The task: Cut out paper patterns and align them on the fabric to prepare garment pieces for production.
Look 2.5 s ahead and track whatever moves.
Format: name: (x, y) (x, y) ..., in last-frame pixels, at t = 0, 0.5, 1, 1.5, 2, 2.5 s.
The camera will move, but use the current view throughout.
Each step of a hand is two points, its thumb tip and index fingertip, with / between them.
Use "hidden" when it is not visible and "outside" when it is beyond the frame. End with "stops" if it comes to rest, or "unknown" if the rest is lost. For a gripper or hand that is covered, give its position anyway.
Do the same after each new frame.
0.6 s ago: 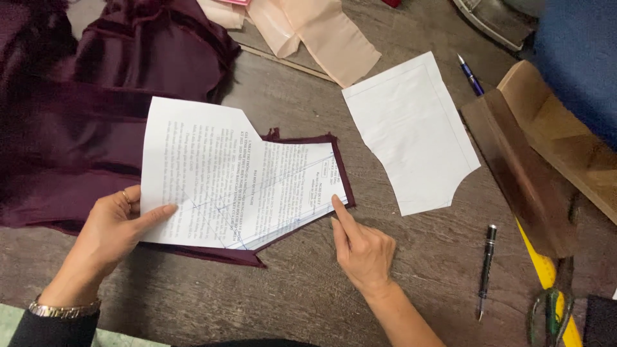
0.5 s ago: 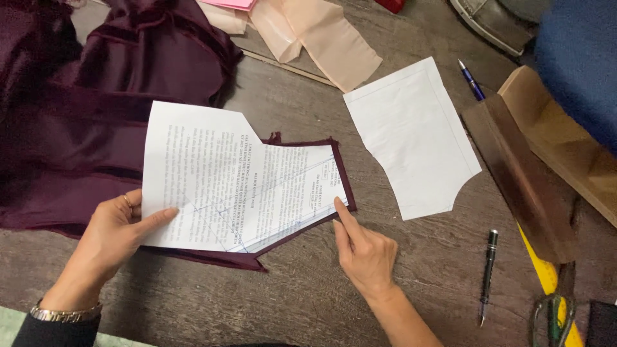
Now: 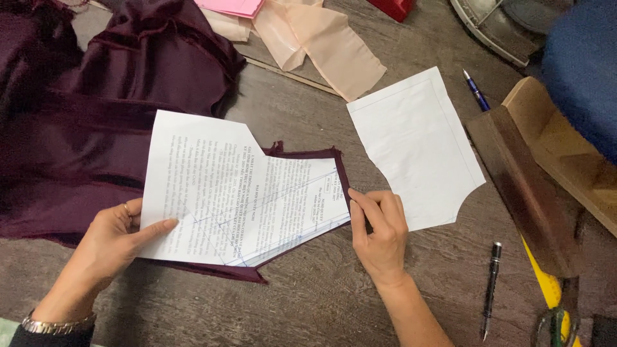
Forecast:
right hand: (355, 201)/(351, 190) (330, 189)/(324, 172) (329, 188)/(325, 172) (333, 189)/(326, 173) (347, 191)/(337, 179) (340, 194)/(332, 180)

